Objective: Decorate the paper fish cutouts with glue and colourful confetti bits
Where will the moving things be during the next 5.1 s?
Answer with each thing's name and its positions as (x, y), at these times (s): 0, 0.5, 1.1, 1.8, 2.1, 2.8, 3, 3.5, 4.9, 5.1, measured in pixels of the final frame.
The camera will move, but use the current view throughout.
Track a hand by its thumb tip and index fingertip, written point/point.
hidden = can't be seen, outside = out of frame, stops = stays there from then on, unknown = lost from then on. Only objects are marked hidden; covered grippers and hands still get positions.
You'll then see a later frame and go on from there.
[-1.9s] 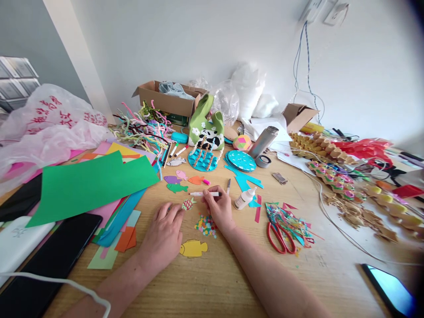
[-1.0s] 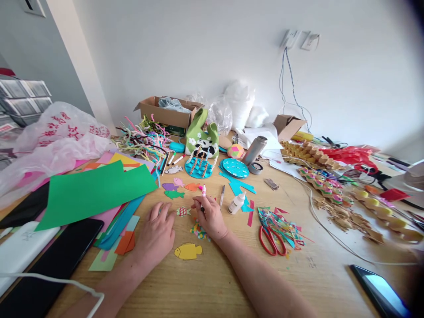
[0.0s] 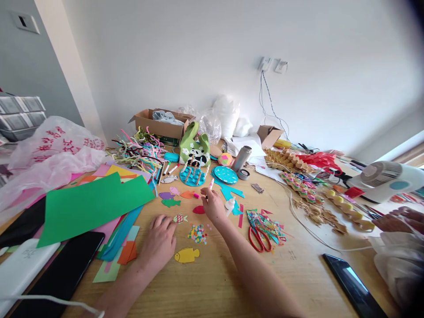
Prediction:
white marker pen: (211, 187) (208, 187) (193, 200) (201, 192) (210, 180) (212, 178) (211, 177) (189, 189) (197, 187) (203, 185)
red-and-white patterned paper fish: (180, 218) (180, 218) (180, 218) (185, 211) (196, 193) (201, 189) stops
orange paper fish: (187, 194) (187, 194) (187, 194) (187, 194) (187, 194) (187, 194) (187, 194) hidden (186, 203) (185, 204)
right hand: (204, 198)/(199, 192) (205, 200)/(200, 194) (192, 217)/(185, 213) (196, 208)/(190, 201) (205, 193)/(200, 186) (210, 191)/(204, 184) (210, 190)/(205, 184) (189, 202)/(183, 197) (195, 203)/(191, 198) (202, 202)/(195, 195)

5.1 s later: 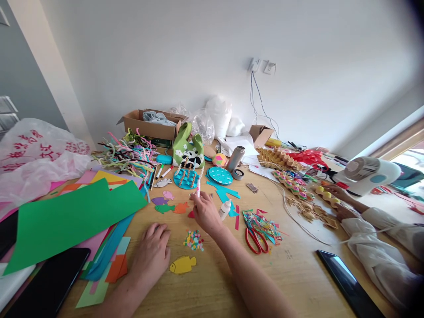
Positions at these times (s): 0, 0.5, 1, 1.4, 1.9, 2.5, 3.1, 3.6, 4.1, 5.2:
white marker pen: (198, 189) (212, 198) (198, 193) (174, 182) (177, 185) (156, 177) (155, 188) stops
orange paper fish: (182, 208) (182, 208) (182, 208) (182, 208) (182, 208) (181, 209) (180, 209) (175, 224) (174, 228) (176, 231)
left hand: (162, 244)/(171, 234) (163, 240)/(172, 227) (163, 240)/(174, 226) (162, 241)/(174, 231) (162, 241)/(174, 235) (162, 240)/(173, 245) (162, 238)/(173, 238) (165, 242)/(175, 231) (163, 242)/(174, 236) (164, 245)/(177, 237)
right hand: (197, 206)/(189, 200) (208, 213)/(201, 208) (198, 206)/(193, 200) (174, 193)/(172, 192) (172, 198)/(174, 196) (150, 191)/(152, 188) (184, 209)/(183, 212) (179, 232)/(177, 236) (206, 236)/(194, 237) (247, 214)/(247, 207)

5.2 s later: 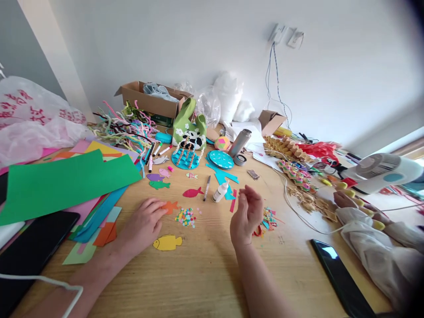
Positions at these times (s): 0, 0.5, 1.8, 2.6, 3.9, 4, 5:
white glue bottle: (221, 192) (222, 191) (206, 190) (180, 188) stops
right hand: (245, 195)/(245, 189) (219, 190)/(225, 185) (210, 186)/(210, 187) (171, 190)/(178, 194) stops

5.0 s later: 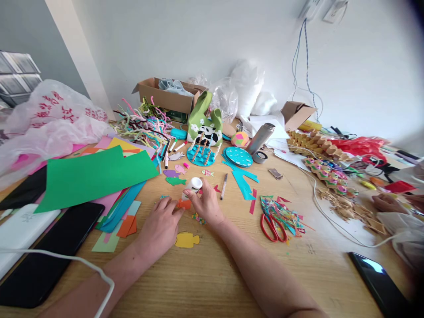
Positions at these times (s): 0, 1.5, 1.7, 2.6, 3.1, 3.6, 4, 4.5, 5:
white glue bottle: (195, 186) (194, 187) (193, 187) (193, 187) (193, 188) (200, 182) (206, 180) (207, 181) (199, 199)
left hand: (172, 220)/(184, 209) (173, 219)/(185, 209) (173, 219)/(185, 209) (173, 220)/(184, 209) (173, 220)/(184, 210) (172, 221)/(184, 211) (171, 221)/(183, 211) (171, 221)/(184, 209) (181, 218)/(195, 201)
right hand: (185, 189)/(194, 193) (185, 190)/(192, 194) (184, 191)/(192, 194) (184, 191)/(191, 194) (183, 191)/(191, 194) (209, 167)/(204, 177) (211, 167)/(204, 178) (212, 170)/(204, 178) (201, 183)/(194, 195)

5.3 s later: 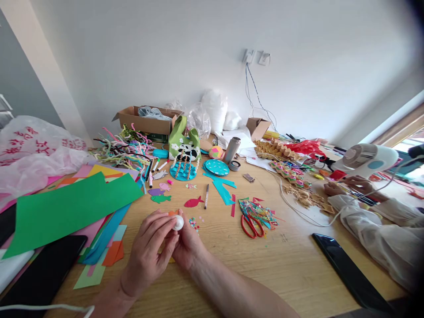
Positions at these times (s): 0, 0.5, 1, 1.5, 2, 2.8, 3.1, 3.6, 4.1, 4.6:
white glue bottle: (178, 223) (176, 222) (177, 223) (175, 225) (175, 225) (158, 221) (164, 224) (165, 225) (167, 224) (169, 238)
red-handled scissors: (250, 223) (250, 223) (250, 223) (250, 223) (250, 223) (250, 223) (248, 222) (251, 226) (248, 239) (231, 257)
left hand: (173, 234)/(181, 221) (171, 230)/(177, 223) (170, 226)/(173, 226) (169, 230)/(173, 230) (174, 234)/(178, 219) (163, 224)/(159, 218) (169, 228)/(164, 222) (173, 229)/(167, 220) (174, 228)/(169, 219) (181, 236)/(175, 237)
right hand: (177, 207)/(174, 217) (179, 206)/(174, 218) (182, 206)/(178, 216) (181, 212)/(176, 219) (179, 206)/(174, 219) (186, 218)/(187, 225) (254, 223)/(251, 222) (247, 227)/(247, 232) (262, 224)/(235, 248) (243, 237)/(226, 277)

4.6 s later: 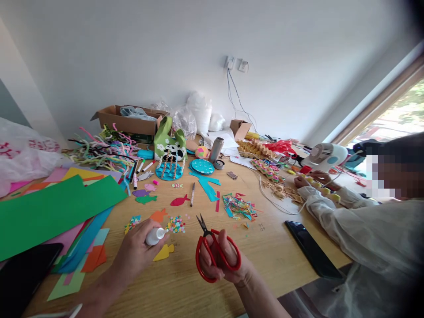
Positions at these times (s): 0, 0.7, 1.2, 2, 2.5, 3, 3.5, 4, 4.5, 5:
red-handled scissors: (213, 246) (187, 277) (185, 277) (189, 274) (188, 269) (184, 272) (180, 277) (177, 272) (178, 268) (178, 272)
left hand: (167, 232)/(160, 234) (167, 232)/(162, 233) (166, 230)/(163, 233) (161, 233)/(163, 228) (156, 228)/(159, 222) (153, 225)/(157, 224) (160, 228)/(161, 230) (162, 226)/(159, 228) (162, 226)/(160, 230) (155, 228)/(159, 229)
right hand: (224, 226)/(209, 264) (195, 241)/(185, 314) (195, 239)/(181, 312) (184, 255)/(189, 302) (195, 233)/(188, 293) (193, 236)/(181, 301) (169, 267)/(179, 297) (183, 240)/(171, 299) (187, 235)/(170, 294) (183, 240)/(173, 296)

